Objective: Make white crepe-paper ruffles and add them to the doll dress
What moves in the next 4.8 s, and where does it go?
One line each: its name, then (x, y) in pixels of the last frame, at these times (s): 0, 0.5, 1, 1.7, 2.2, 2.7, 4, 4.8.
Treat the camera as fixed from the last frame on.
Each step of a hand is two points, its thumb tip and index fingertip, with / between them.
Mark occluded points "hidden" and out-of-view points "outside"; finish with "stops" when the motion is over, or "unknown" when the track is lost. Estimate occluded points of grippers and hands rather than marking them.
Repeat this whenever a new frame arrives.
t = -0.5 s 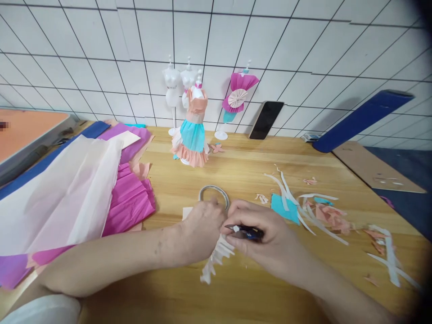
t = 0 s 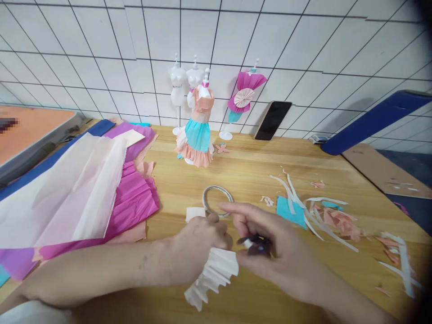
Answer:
blue thread snips: (255, 244) (224, 215) (230, 208) (256, 187) (275, 178) (238, 218) (229, 212) (229, 213)
roll of double-sided tape: (218, 201) (218, 201) (218, 201) (227, 195) (225, 187) (224, 183) (226, 188) (225, 188)
pleated white crepe-paper ruffle: (211, 275) (178, 236) (175, 224) (169, 204) (165, 195) (165, 191) (169, 196) (170, 195)
small white crepe-paper piece: (195, 214) (200, 214) (205, 209) (218, 197) (214, 192) (218, 185) (219, 189) (218, 189)
left hand: (223, 245)/(219, 247) (197, 217)/(201, 206) unknown
right hand: (233, 241)/(218, 211) (220, 215)/(214, 216) (224, 209)/(219, 212) (255, 186)/(239, 180) (279, 168)/(263, 177) (229, 202)/(221, 216) (225, 200)/(218, 213) (225, 201)/(218, 214)

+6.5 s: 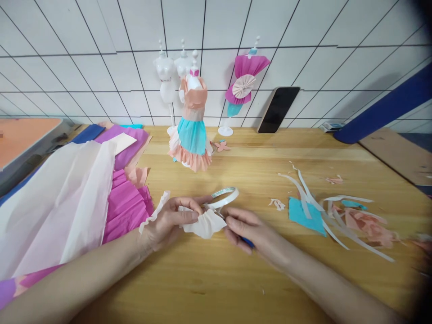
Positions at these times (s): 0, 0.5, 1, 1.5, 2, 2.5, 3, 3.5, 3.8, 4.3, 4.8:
blue thread snips: (236, 229) (216, 245) stops
roll of double-sided tape: (223, 198) (218, 195) (222, 188) (235, 188) hidden hidden hidden hidden hidden hidden (226, 194)
pleated white crepe-paper ruffle: (156, 212) (154, 222) (155, 215) (140, 217) (149, 225) (142, 218) (152, 231) (145, 238) (136, 228) (143, 249) (142, 265)
small white crepe-paper piece: (205, 223) (207, 228) (200, 222) (199, 221) (198, 226) (197, 214) (192, 205) (191, 209) (196, 215) (200, 207) (204, 222)
left hand: (202, 217)/(203, 219) (205, 223)/(207, 224) (199, 220)/(198, 220) (197, 216)/(199, 213) (203, 225)/(199, 219) (195, 216)/(198, 207) (203, 210)/(207, 192) (202, 219)/(207, 193) (195, 216)/(197, 179) (187, 207)/(188, 212) (190, 217)/(196, 227)
right hand: (222, 216)/(218, 226) (228, 247)/(226, 245) (239, 197)/(226, 196) (240, 202)/(233, 209) (207, 220)/(197, 190) (199, 202)/(199, 206) (204, 209)/(191, 215) (207, 211)/(198, 214) (211, 209)/(205, 208) (211, 204)/(205, 198) (207, 215)/(194, 197)

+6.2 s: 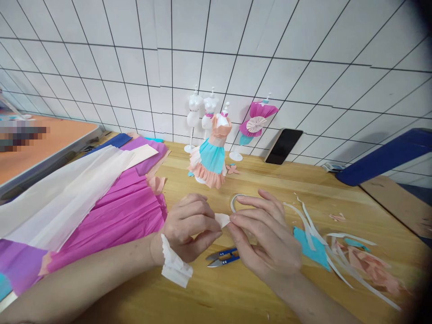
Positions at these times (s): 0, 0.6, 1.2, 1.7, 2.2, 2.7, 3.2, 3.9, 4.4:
pleated white crepe-paper ruffle: (175, 264) (174, 253) (174, 252) (173, 238) (162, 207) (163, 204) (166, 207) (172, 213) (171, 220)
small white crepe-paper piece: (222, 221) (226, 223) (229, 231) (222, 234) (221, 220) (210, 204) (204, 209) (205, 218) (207, 221)
left hand: (222, 229)/(221, 234) (223, 226)/(221, 229) (229, 238)/(227, 225) (215, 225)/(212, 230) (198, 186)/(211, 200) (200, 190)/(214, 196) (210, 202)/(208, 203) (216, 211)/(207, 205) (217, 212)/(210, 200)
right hand: (233, 218)/(230, 224) (227, 225)/(224, 225) (229, 224)/(226, 235) (222, 223)/(220, 232) (230, 210)/(223, 214) (235, 201)/(216, 198) (231, 204)/(209, 203) (223, 216)/(212, 210) (225, 210)/(219, 213)

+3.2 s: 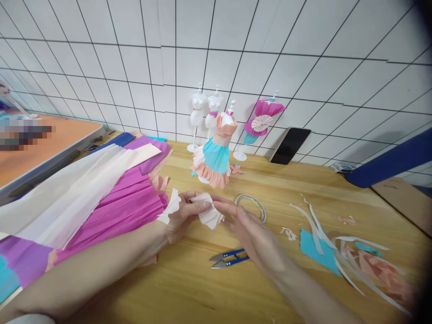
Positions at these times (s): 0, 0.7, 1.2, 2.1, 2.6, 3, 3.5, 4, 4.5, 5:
blue thread snips: (230, 258) (230, 258) (230, 258) (246, 241) (246, 220) (235, 210) (241, 210) (237, 220) (232, 222) (229, 220)
pleated white crepe-paper ruffle: (170, 207) (175, 214) (175, 221) (177, 214) (179, 217) (182, 221) (182, 217) (178, 216) (182, 222) (182, 221)
small white crepe-paper piece: (208, 211) (209, 219) (212, 223) (211, 226) (210, 224) (212, 229) (212, 225) (209, 219) (212, 225) (210, 225)
left hand: (215, 203)/(213, 204) (221, 212)/(211, 206) (222, 213)/(215, 200) (223, 214)/(213, 220) (224, 218)/(216, 217) (228, 223)/(225, 214) (227, 222)/(220, 226) (222, 214)/(214, 220) (228, 223)/(218, 226) (228, 223)/(214, 227)
right hand: (236, 206)/(214, 204) (228, 217)/(216, 212) (230, 212)/(224, 214) (249, 247)/(246, 249) (246, 227)/(246, 224) (220, 216)/(228, 221) (235, 205)/(229, 213) (234, 222)/(238, 239) (225, 221)/(229, 238) (224, 220)/(230, 238)

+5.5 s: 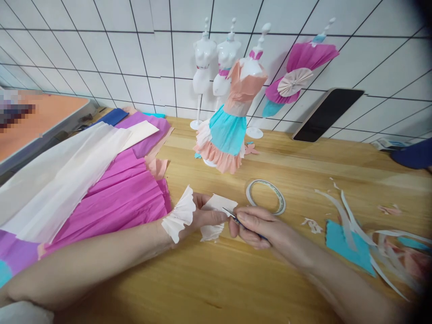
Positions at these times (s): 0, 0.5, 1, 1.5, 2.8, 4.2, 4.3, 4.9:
blue thread snips: (243, 224) (243, 224) (254, 223) (244, 221) (245, 229) (236, 222) stops
pleated white crepe-paper ruffle: (180, 215) (180, 212) (175, 205) (179, 216) (179, 217) (180, 222) stops
small white crepe-paper piece: (217, 217) (217, 220) (215, 216) (223, 223) (217, 227) stops
left hand: (240, 219)/(227, 221) (241, 223)/(233, 229) (228, 208)/(228, 219) (234, 217)/(232, 225) (232, 218)/(228, 228) (235, 217)/(223, 231) (235, 218)/(223, 231) (237, 221)/(224, 231)
right hand: (233, 210)/(234, 234) (236, 210)/(237, 235) (241, 207)/(241, 231) (237, 217)/(239, 237) (234, 214)/(241, 234) (228, 221)/(236, 238) stops

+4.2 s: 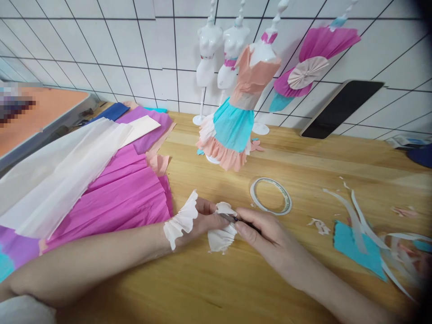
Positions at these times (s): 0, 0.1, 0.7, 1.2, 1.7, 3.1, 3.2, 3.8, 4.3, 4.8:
left hand: (239, 218)/(226, 231) (239, 218)/(226, 231) (242, 222)/(228, 231) (245, 221)/(235, 232) (244, 221)/(232, 234) (237, 219)/(238, 232) (237, 219)/(236, 231) (236, 217)/(232, 228) (242, 223)/(224, 237) (247, 230)/(225, 240)
right hand: (232, 220)/(239, 238) (231, 220)/(241, 239) (231, 217)/(242, 238) (237, 215)/(245, 239) (236, 219)/(236, 235) (239, 217)/(238, 237) (239, 218)/(240, 235) (240, 220)/(248, 241) (234, 223)/(244, 243) (230, 222)/(250, 241)

